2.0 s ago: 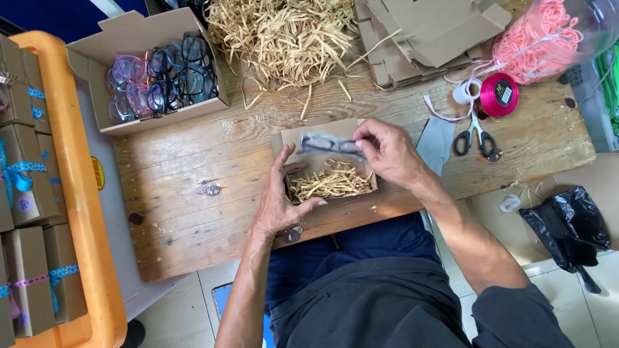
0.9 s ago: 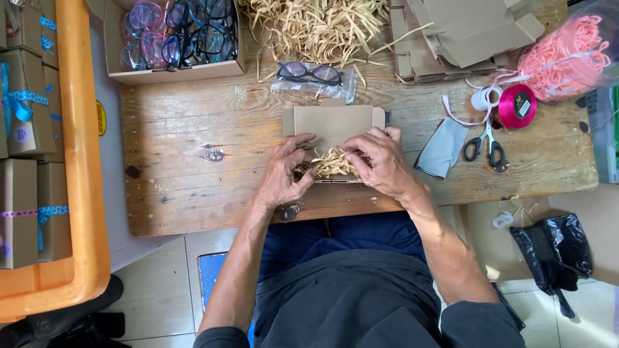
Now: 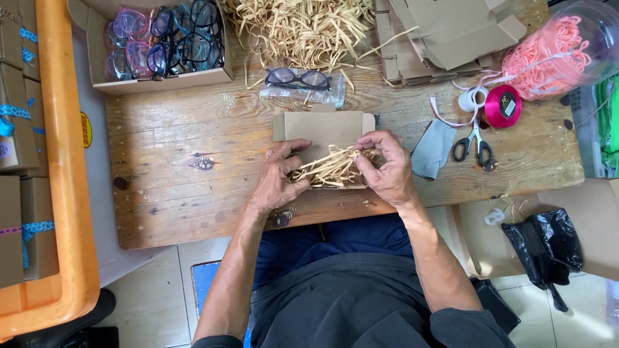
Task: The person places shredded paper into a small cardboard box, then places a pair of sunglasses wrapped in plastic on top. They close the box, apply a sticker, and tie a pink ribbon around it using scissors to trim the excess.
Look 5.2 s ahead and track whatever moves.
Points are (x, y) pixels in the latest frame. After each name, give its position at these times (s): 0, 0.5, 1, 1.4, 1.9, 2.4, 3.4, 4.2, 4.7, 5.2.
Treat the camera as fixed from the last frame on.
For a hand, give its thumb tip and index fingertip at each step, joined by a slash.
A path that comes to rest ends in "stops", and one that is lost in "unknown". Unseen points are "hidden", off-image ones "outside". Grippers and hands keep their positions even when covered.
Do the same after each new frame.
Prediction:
wad of tan shredded paper: (330, 168) (332, 162) (330, 163) (318, 175) (326, 159) (322, 160) (319, 169) (327, 174) stops
small tuft of tan paper strips: hidden (386, 126) (360, 124) (377, 104) (401, 76) outside hidden hidden hidden hidden
left hand: (309, 179)/(306, 176) (312, 177)/(309, 173) (312, 173)/(306, 169) (306, 166)/(299, 164) (308, 170)/(295, 175) (308, 170)/(297, 173) (312, 188)/(313, 155) (311, 178)/(319, 156) (312, 174)/(320, 165) (314, 175)/(324, 155)
right hand: (356, 155)/(358, 145) (400, 112)/(409, 106) (369, 115)/(365, 102) (318, 159)/(312, 156) (418, 49)/(411, 46) outside (313, 173)/(326, 142) (340, 176)/(341, 158) (345, 179)/(337, 181) (336, 179)/(341, 181)

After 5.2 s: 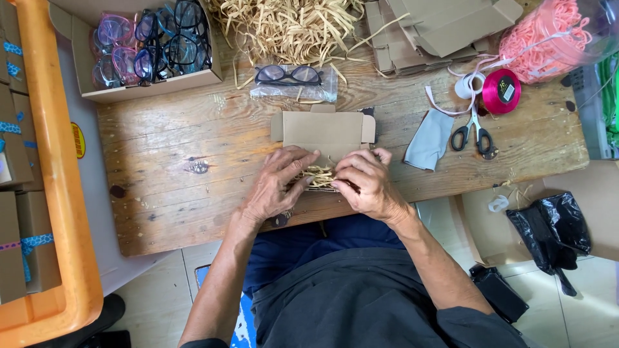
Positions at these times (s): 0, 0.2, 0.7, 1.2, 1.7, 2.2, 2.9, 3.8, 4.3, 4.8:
left hand: (310, 176)/(319, 155) (309, 178)/(300, 162) (287, 184)/(289, 162) (296, 181)/(293, 186) (295, 181)/(297, 181) (301, 188)/(301, 186) (302, 185)/(300, 185) (305, 183)/(299, 189) (307, 183)/(301, 189) (306, 181)/(303, 183)
right hand: (333, 179)/(338, 180) (336, 173)/(331, 178) (322, 193)/(325, 188) (326, 189)/(324, 185) (324, 190)/(322, 187) (324, 192)/(318, 183) (354, 178)/(354, 177) (355, 195)/(359, 183) (327, 194)/(340, 162) (331, 198)/(331, 174)

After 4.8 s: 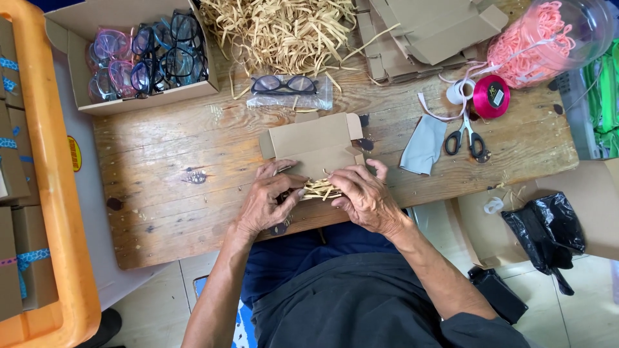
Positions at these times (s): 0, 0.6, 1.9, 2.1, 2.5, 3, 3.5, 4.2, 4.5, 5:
wad of tan shredded paper: (319, 189) (315, 186) (320, 188) (322, 191) (317, 180) (317, 178) (312, 183) (307, 181) (309, 182) (313, 180)
left hand: (304, 189)/(301, 191) (296, 188)/(304, 189) (307, 195)/(299, 198) (305, 201)/(295, 202) (308, 196)/(296, 190) (306, 183)/(298, 190) (301, 181)/(302, 182) (288, 192)/(288, 173) (296, 192)/(300, 183) (306, 185)/(297, 183)
right hand: (330, 205)/(329, 181) (329, 180)/(331, 176) (334, 191)/(339, 189) (336, 204)/(343, 194) (335, 186)/(330, 171) (336, 184)/(319, 168) (344, 189)/(317, 169) (338, 185)/(320, 173) (341, 182)/(320, 177) (329, 187)/(326, 182)

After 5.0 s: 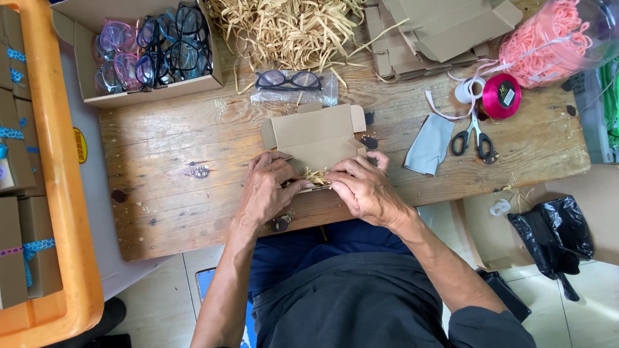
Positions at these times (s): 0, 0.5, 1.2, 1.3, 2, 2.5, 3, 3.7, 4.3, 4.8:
dark-framed glasses in clear plastic sleeve: (292, 85) (292, 85) (292, 85) (292, 85) (286, 83) (292, 69) (320, 125) (306, 128) (321, 155) (327, 161)
left hand: (309, 182)/(300, 180) (309, 180)/(302, 178) (316, 195)/(316, 174) (315, 194)/(316, 176) (309, 191)/(264, 137) (308, 192)/(262, 136) (308, 193)/(266, 137) (285, 130)/(272, 102) (299, 166)/(296, 154) (317, 192)/(309, 171)
right hand: (332, 185)/(329, 180) (330, 178)/(330, 179) (333, 197)/(330, 173) (334, 199)/(331, 174) (305, 103)/(303, 86) (324, 70)/(314, 69) (343, 133)/(338, 117) (339, 156)/(328, 119) (351, 146)/(345, 140) (357, 161)/(347, 147)

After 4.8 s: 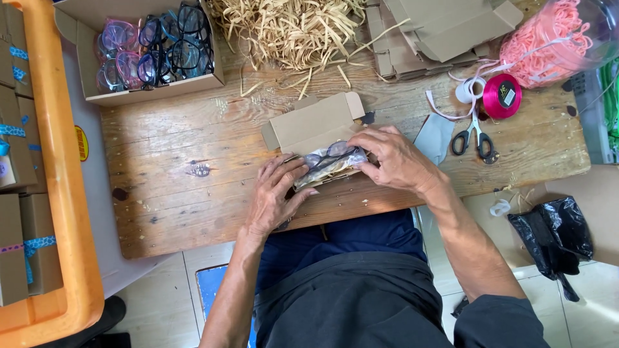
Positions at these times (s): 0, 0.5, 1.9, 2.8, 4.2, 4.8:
left hand: (317, 191)/(309, 170) (310, 183)/(305, 166) (298, 173)/(307, 169) (312, 188)/(305, 176) (312, 190)/(308, 175) (306, 175)/(309, 170)
right hand: (357, 160)/(347, 147) (348, 171)/(349, 157) (352, 166)/(358, 166) (348, 179)/(344, 159) (364, 176)/(362, 166) (353, 176)/(360, 168)

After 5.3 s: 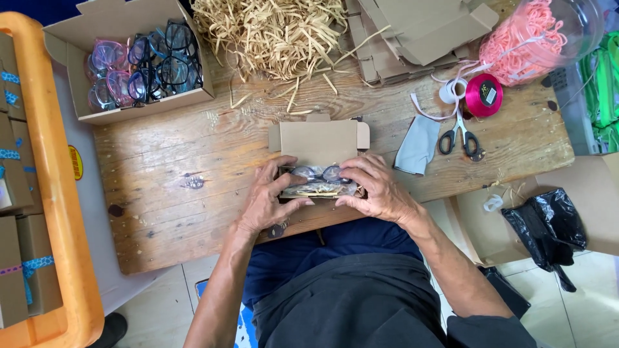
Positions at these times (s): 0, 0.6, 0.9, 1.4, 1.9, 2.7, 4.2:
dark-framed glasses in clear plastic sleeve: (319, 177) (319, 177) (319, 175) (320, 174) (319, 177) (319, 176) (304, 142)
small brown cardboard box with lid: (319, 170) (318, 170) (318, 169) (319, 172) (318, 173) (318, 174) (302, 140)
wad of tan shredded paper: (319, 190) (319, 190) (319, 190) (319, 190) (319, 190) (319, 190) (307, 154)
left hand: (308, 201)/(304, 181) (311, 198)/(305, 182) (310, 197)/(303, 181) (311, 194)/(304, 180) (307, 194)/(301, 179) (306, 196)/(250, 151) (295, 166)/(251, 126)
right hand: (336, 199)/(341, 177) (360, 139)/(366, 123) (354, 139)/(359, 121) (359, 158)/(363, 141) (356, 174)/(367, 147) (360, 171)/(365, 151) (339, 146)/(344, 121)

